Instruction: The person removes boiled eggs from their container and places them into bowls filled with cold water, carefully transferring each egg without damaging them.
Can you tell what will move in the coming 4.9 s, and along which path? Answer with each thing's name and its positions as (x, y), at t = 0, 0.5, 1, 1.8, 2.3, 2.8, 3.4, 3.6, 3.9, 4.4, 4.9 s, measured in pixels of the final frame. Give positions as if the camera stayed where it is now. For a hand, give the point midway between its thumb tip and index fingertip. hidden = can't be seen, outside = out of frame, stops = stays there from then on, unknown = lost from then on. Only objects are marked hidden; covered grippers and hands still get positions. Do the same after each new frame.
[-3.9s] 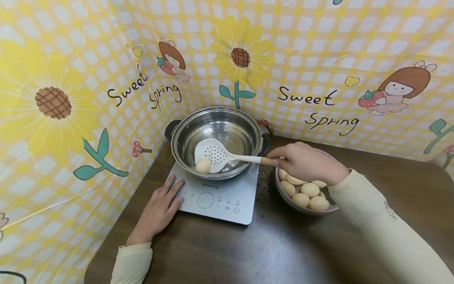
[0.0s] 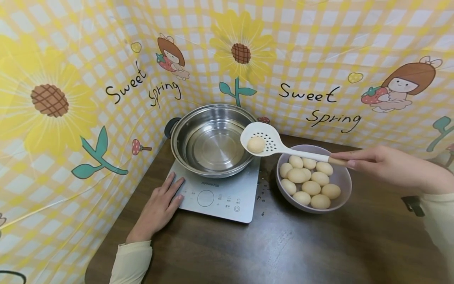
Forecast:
white slotted spoon with wooden handle: (287, 150) (295, 152) (307, 157) (325, 165) (349, 170) (373, 164) (375, 165) (371, 170) (341, 179) (345, 181) (381, 183)
pale boiled egg: (256, 144) (264, 146) (275, 148) (293, 156) (314, 160) (334, 158) (323, 166) stops
right hand: (329, 160) (341, 164) (355, 169) (370, 181) (391, 190) (409, 202) (411, 207) (402, 211) (380, 216) (387, 220) (407, 219)

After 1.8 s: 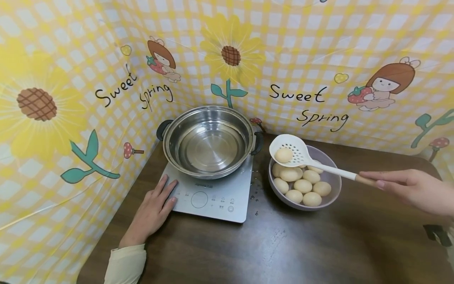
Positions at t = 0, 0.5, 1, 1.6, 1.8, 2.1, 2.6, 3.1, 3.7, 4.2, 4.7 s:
white slotted spoon with wooden handle: (315, 163) (338, 168) (359, 160) (362, 161) (358, 166) (330, 176) (334, 178) (368, 179) (384, 182) (379, 186) (382, 190)
pale boiled egg: (284, 155) (305, 158) (322, 156) (313, 164) stops
right hand: (358, 177) (378, 185) (394, 196) (396, 200) (388, 205) (367, 211) (374, 214) (393, 212) (396, 208) (370, 225) unknown

